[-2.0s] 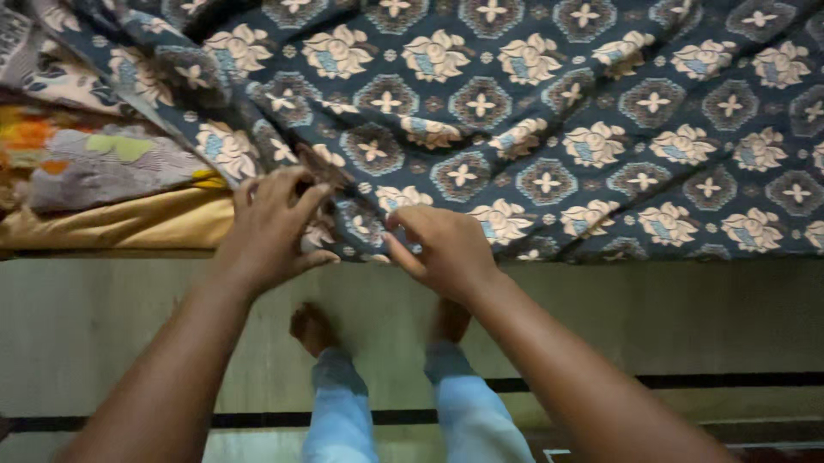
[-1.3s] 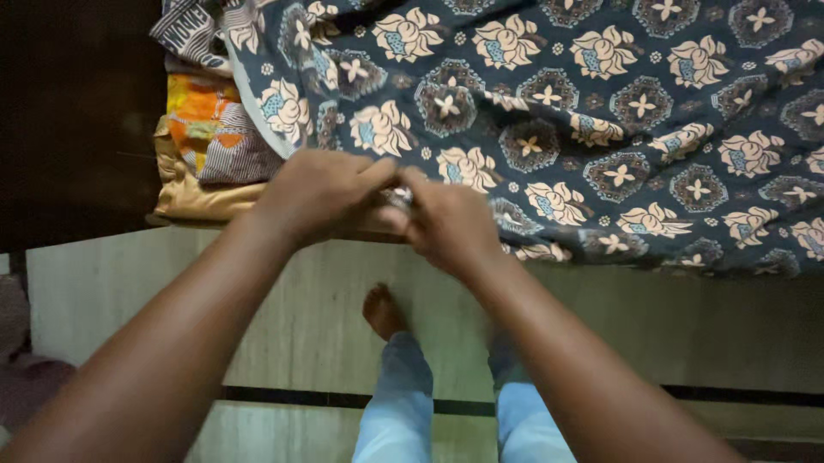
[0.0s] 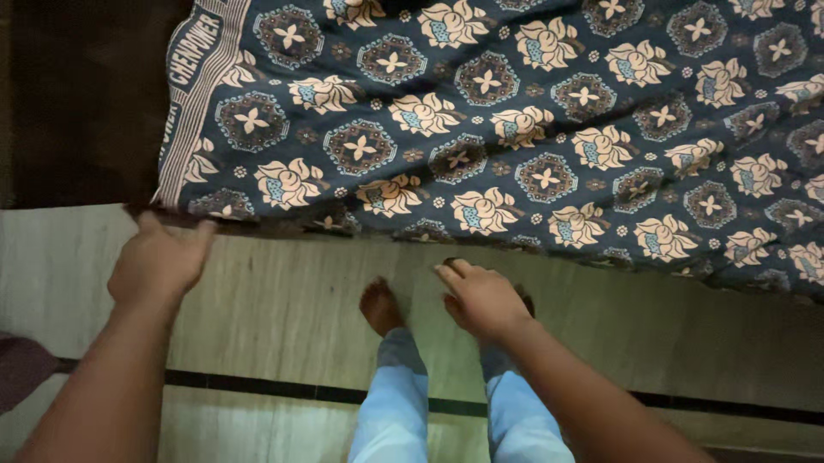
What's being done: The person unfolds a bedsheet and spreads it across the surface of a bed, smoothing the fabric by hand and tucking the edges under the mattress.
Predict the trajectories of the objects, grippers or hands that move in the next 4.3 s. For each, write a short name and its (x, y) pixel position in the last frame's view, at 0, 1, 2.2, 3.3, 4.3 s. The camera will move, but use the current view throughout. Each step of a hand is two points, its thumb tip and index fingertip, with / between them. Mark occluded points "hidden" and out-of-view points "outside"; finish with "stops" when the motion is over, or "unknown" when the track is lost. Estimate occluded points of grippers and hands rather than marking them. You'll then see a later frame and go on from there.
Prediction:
left hand: (209, 230)/(151, 226) (571, 195)/(531, 111) outside outside outside
right hand: (449, 301)/(438, 270) (651, 221)/(721, 143) outside outside outside

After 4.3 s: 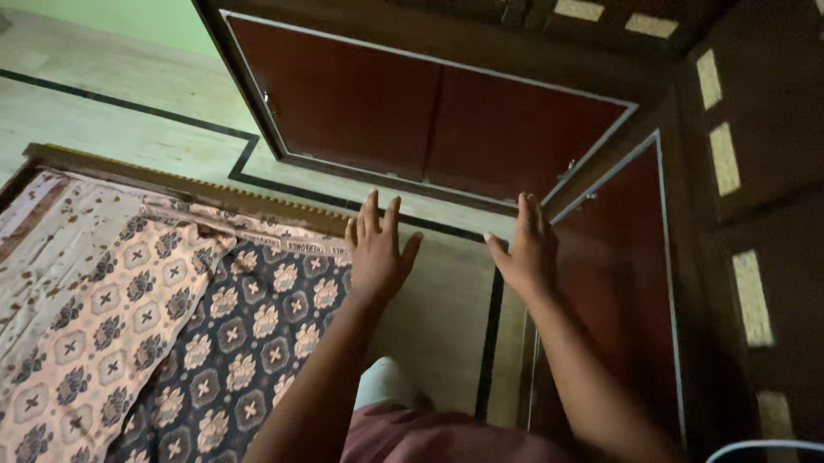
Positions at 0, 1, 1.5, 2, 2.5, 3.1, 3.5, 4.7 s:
left hand: (419, 236)/(394, 198) (378, 73)/(350, 43) (335, 33)/(298, 16) (251, 43)/(212, 36) (123, 29)/(77, 25) outside outside outside
right hand: (489, 234)/(526, 192) (393, 67)/(394, 18) (345, 36)/outside (262, 44)/(233, 3) (139, 23)/outside outside outside outside

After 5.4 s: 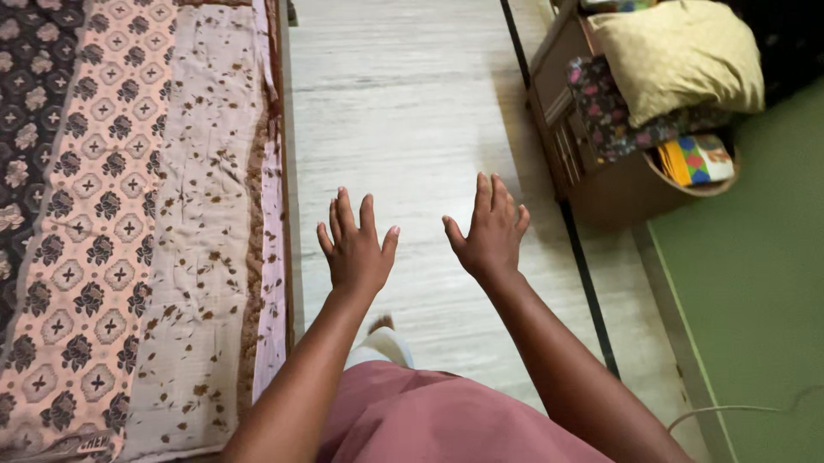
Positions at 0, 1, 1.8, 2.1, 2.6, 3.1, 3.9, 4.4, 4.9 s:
navy floral bedsheet: (71, 206) (71, 206) (71, 206) (71, 206) (71, 206) (71, 206) (71, 206) (112, 81) (109, 65)
left hand: (394, 230)/(366, 196) outside outside outside outside outside outside outside outside
right hand: (447, 220)/(484, 174) outside outside outside outside outside outside outside outside

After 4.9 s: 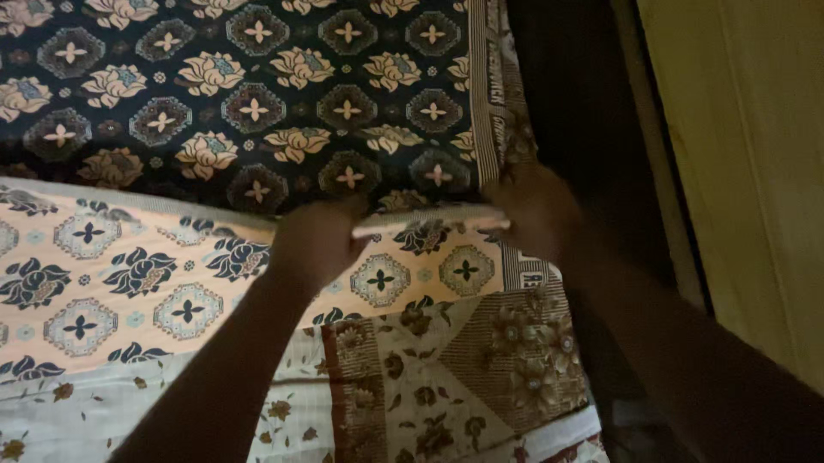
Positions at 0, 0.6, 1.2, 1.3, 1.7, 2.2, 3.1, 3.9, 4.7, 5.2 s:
navy floral bedsheet: (251, 161) (241, 208) (259, 260) (261, 262) (281, 285) (292, 318) (168, 97) stops
left hand: (367, 239)/(365, 214) (353, 440)/(362, 391) outside outside outside outside outside unknown
right hand: (494, 220)/(489, 190) (552, 367)/(540, 337) outside outside outside outside outside unknown

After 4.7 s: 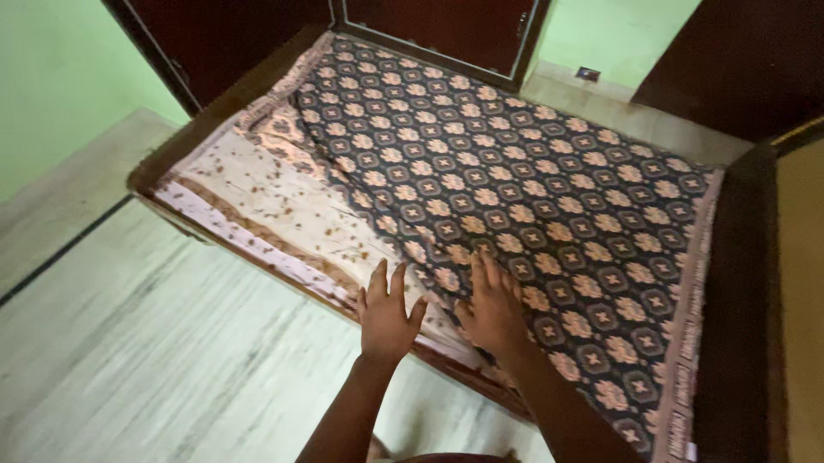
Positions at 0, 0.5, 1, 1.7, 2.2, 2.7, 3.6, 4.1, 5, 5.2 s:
navy floral bedsheet: (502, 193) (502, 193) (502, 193) (502, 193) (502, 193) (502, 193) (366, 149) (345, 146) (316, 162) (307, 170)
left hand: (423, 298)/(398, 263) (290, 266)/(265, 233) (216, 205)/(192, 180) (192, 126)/(174, 101) (197, 95)/(194, 71) (233, 110)/(238, 91) (292, 142)/(304, 125) (258, 152)/(263, 151) (200, 147)/(203, 133) (192, 148)/(193, 131)
right hand: (457, 302)/(477, 252) (327, 272)/(341, 222) (252, 202)/(263, 156) (229, 130)/(237, 85) (228, 104)/(253, 76) (259, 124)/(283, 109) (305, 141)/(310, 141) (280, 164)/(279, 151) (250, 189)/(252, 182) (246, 192)/(245, 184)

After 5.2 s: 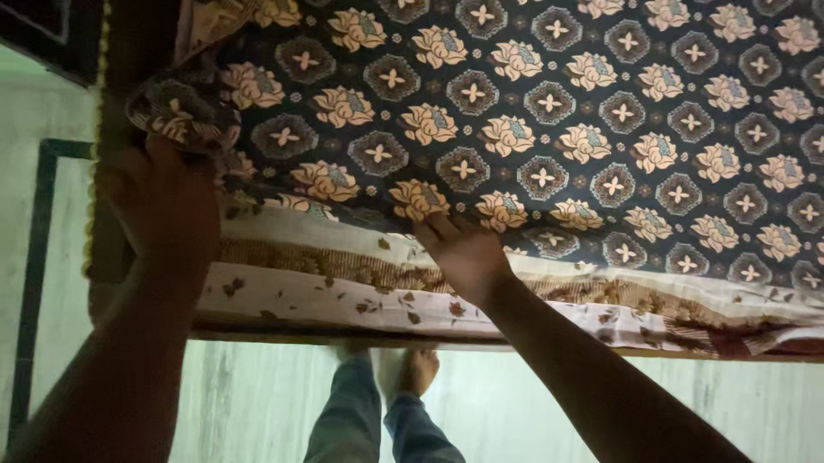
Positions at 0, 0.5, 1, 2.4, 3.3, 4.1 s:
navy floral bedsheet: (509, 129) (480, 143) (475, 157) (470, 152) (615, 49) (615, 49)
left hand: (211, 191)/(177, 143) (192, 256)/(145, 204) (188, 264)/(137, 198) (184, 253)/(143, 208) (162, 334)/(125, 300) (396, 335)/(386, 153)
right hand: (439, 250)/(424, 232) (449, 302)/(427, 264) (441, 317)/(414, 290) (349, 361)/(328, 315) (384, 333)/(402, 270) (543, 399)/(683, 273)

